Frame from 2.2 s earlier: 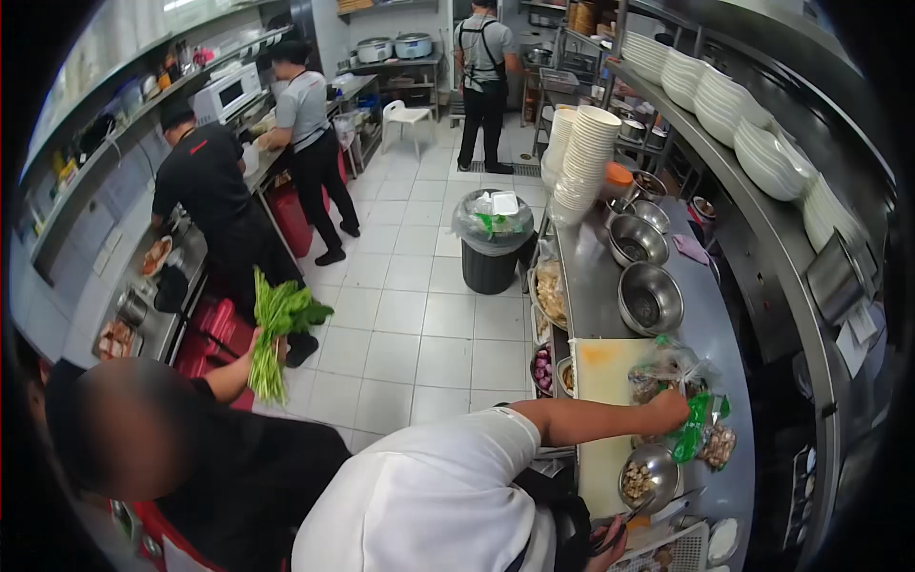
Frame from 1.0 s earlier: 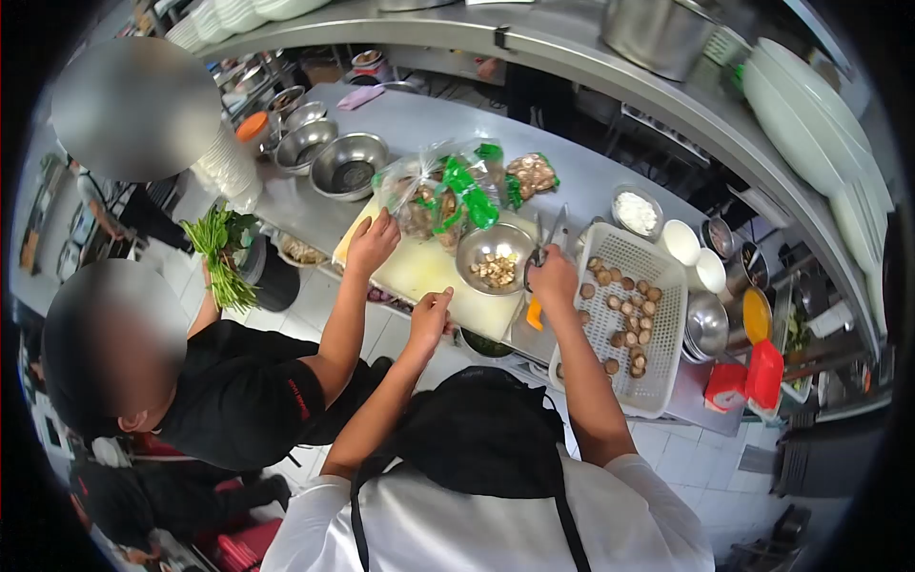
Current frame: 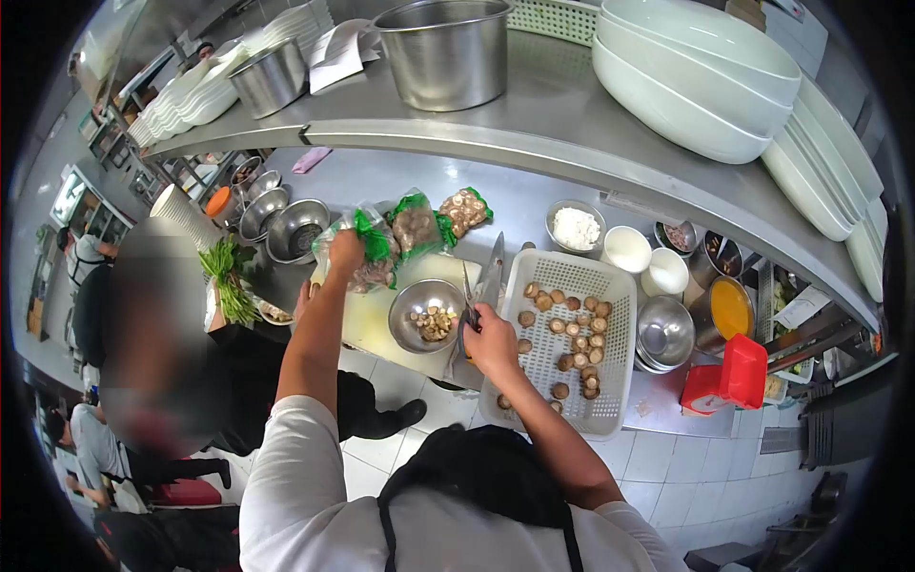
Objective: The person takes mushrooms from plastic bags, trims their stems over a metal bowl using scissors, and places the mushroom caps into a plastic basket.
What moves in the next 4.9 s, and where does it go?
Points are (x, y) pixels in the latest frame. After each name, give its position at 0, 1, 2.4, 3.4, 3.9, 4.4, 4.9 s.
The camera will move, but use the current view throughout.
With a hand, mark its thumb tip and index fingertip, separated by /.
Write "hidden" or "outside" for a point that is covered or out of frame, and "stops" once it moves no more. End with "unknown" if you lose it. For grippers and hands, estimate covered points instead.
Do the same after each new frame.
black-handled scissors: (470, 310) (562, 391) (602, 427) (633, 415) (637, 422) (578, 402) (565, 402)
metal bowl of mushroom stems: (427, 316) (427, 316) (474, 271) (518, 289) (556, 350) (559, 368) (559, 368)
large clear plastic bag of mushrooms: (357, 249) (393, 200) (401, 201) stops
left hand: (362, 236)/(353, 235) (393, 150)/(392, 142) (487, 293)/(475, 287) (521, 338)/(520, 338) (544, 392)/(544, 391) (532, 349)/(539, 345) (535, 344)/(560, 350)
right hand: (463, 323)/(476, 310) (548, 390)/(561, 383) (593, 426)/(603, 413) (622, 423)/(639, 413) (619, 428)/(642, 418) (567, 417)/(580, 402) (564, 419)/(572, 402)

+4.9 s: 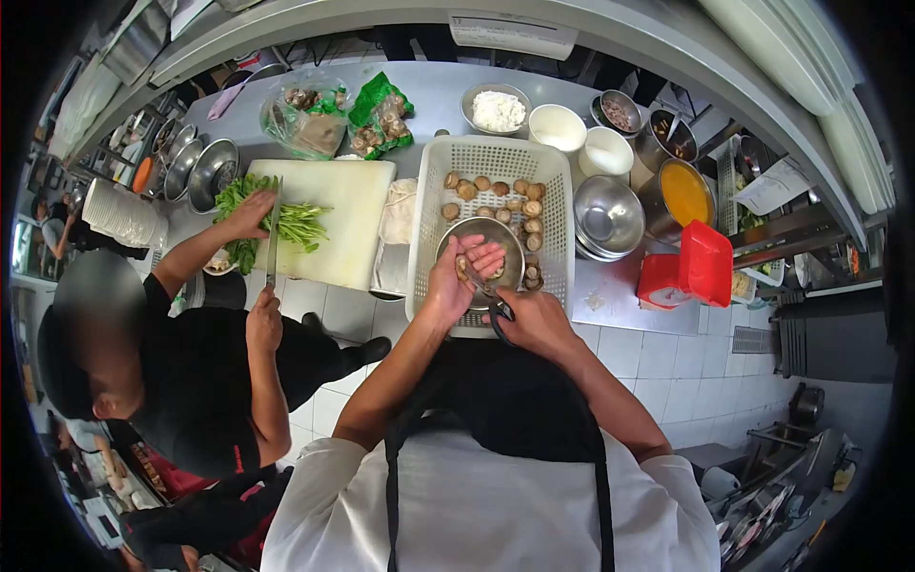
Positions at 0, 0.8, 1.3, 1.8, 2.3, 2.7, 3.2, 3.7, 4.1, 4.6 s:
black-handled scissors: (492, 299) (514, 301) (536, 310) (551, 317) (550, 311) (536, 308) (552, 315) stops
green and clear mushroom bag: (379, 120) (379, 120) (379, 120) (383, 117) (395, 128) (401, 143) (412, 151) (403, 155) (409, 149) (407, 149)
brown mushroom: (463, 266) (463, 256) (501, 186) hidden hidden hidden hidden hidden hidden hidden
left hand: (450, 236)/(480, 240) (459, 245)/(468, 246) (497, 177)/(487, 170) (358, 95)/(348, 91) (395, 129)/(391, 125) (404, 160)/(403, 155) (414, 140)/(410, 142) (407, 163)/(397, 156) (397, 155)/(405, 140) (391, 157)/(391, 152)
right hand: (493, 318)/(500, 298) (507, 299)/(502, 316) (528, 310)/(528, 324) (539, 315)/(537, 320) (539, 312)/(535, 314) (526, 311)/(524, 311) (539, 315)/(538, 312) stops

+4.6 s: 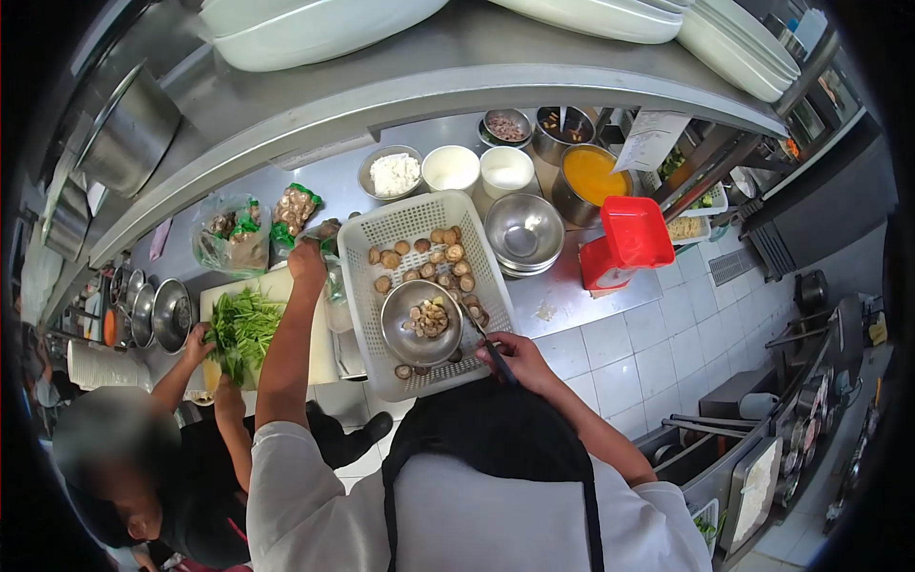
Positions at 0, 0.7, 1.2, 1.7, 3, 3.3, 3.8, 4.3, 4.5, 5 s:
black-handled scissors: (490, 349) (447, 340) (439, 352) (444, 355) (460, 357) (459, 354) (456, 358) (454, 358) (446, 352) (419, 340)
brown mushroom: hidden (384, 306) (397, 327) (409, 332) hidden hidden hidden hidden hidden hidden
brown mushroom: hidden hidden hidden hidden hidden hidden hidden hidden (319, 254) (360, 297)
left hand: (315, 254)/(313, 249) (391, 321)/(378, 289) (400, 339)/(385, 320) (402, 335)/(404, 321) (340, 266)/(338, 259) (308, 271)/(311, 265) (328, 253)/(331, 238) (338, 252)/(332, 249) (327, 257)/(318, 249) (347, 294)/(368, 285)
right hand: (478, 354)/(479, 349) (448, 365)/(455, 332) (442, 375)/(446, 342) (453, 374)/(451, 347) (448, 368)/(452, 361) (448, 367)/(451, 358) (443, 365)/(447, 357) (438, 364)/(443, 352) (435, 365)/(442, 351) (419, 365)/(429, 334)

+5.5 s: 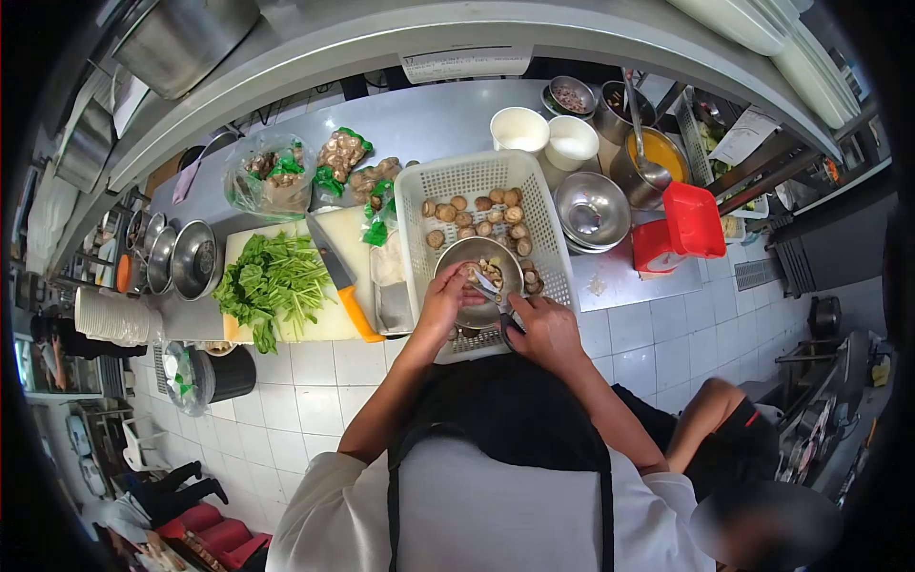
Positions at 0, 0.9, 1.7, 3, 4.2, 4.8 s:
black-handled scissors: (500, 300) (504, 323) (522, 326) (521, 319) (509, 307) (509, 314)
brown mushroom: (470, 273) (463, 277) (473, 231) hidden hidden hidden
brown mushroom: hidden hidden hidden (375, 212) (469, 289) (469, 297)
left hand: (462, 268)/(476, 261) (464, 274)/(470, 270) (475, 246)/(464, 223) (385, 215)/(372, 199) (472, 281)/(477, 279) (468, 286)/(477, 291)
right hand: (510, 329)/(514, 298) (493, 337)/(502, 323) (509, 337)/(516, 326) (510, 339)/(520, 314) (521, 330)/(520, 302) (522, 334)/(519, 306)

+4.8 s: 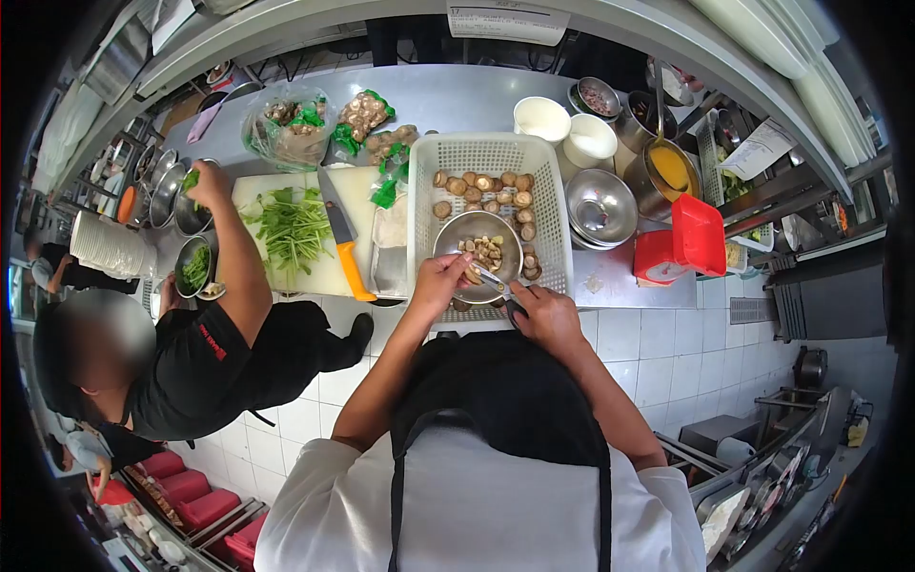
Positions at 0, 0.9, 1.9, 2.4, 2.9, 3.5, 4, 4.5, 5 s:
black-handled scissors: (505, 290) (497, 305) (544, 309) (538, 293) (533, 287) (537, 298) (537, 294) (520, 273) (514, 290)
brown mushroom: (467, 267) (450, 257) hidden hidden hidden hidden hidden hidden hidden
brown mushroom: hidden hidden hidden hidden hidden hidden hidden (457, 227) (464, 266)
left hand: (468, 256)/(476, 263) (463, 260)/(457, 248) (403, 153)/(403, 153) (396, 163)/(386, 156) (395, 157)/(387, 152) (379, 151)/(379, 153) (387, 151)/(380, 147) (465, 238)/(461, 209) (458, 267)/(457, 250)
right hand: (514, 313)/(515, 284) (480, 312)/(485, 301) (531, 320)/(532, 303) (524, 303)/(530, 285) (518, 297)/(524, 277) (525, 309)/(531, 293) (523, 307)/(529, 290) (516, 299)/(527, 267) (516, 313)/(523, 282)

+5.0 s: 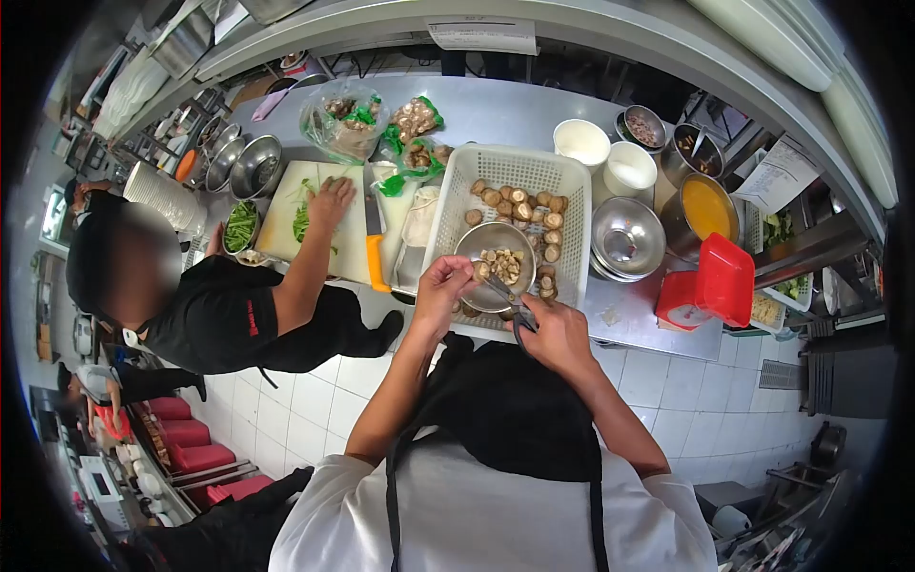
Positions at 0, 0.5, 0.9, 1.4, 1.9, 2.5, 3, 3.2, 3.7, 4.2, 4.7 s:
brown mushroom: (473, 272) (476, 277) (478, 276) (496, 236) hidden hidden hidden hidden hidden hidden hidden
brown mushroom: hidden hidden hidden hidden hidden hidden (400, 172) (440, 212) (479, 254) (477, 269) (467, 250)
left hand: (467, 271)/(469, 256) (467, 280)/(473, 267) (467, 273)/(477, 263) (493, 231)/(493, 224) (415, 154)/(413, 156) (419, 161)/(419, 163) (402, 164)/(402, 167) (426, 203)/(437, 209) (464, 250)/(477, 246) (464, 261)/(474, 260) (461, 243)/(466, 237)
right hand: (512, 326)/(526, 297) (506, 329)/(515, 302) (513, 304)/(498, 318) (516, 308)/(508, 317) (506, 321)/(506, 315) (506, 316)/(507, 310) (503, 322)/(507, 312) (496, 317)/(513, 293) (507, 315)/(523, 289) (509, 316)/(515, 293) (505, 309)/(503, 319)

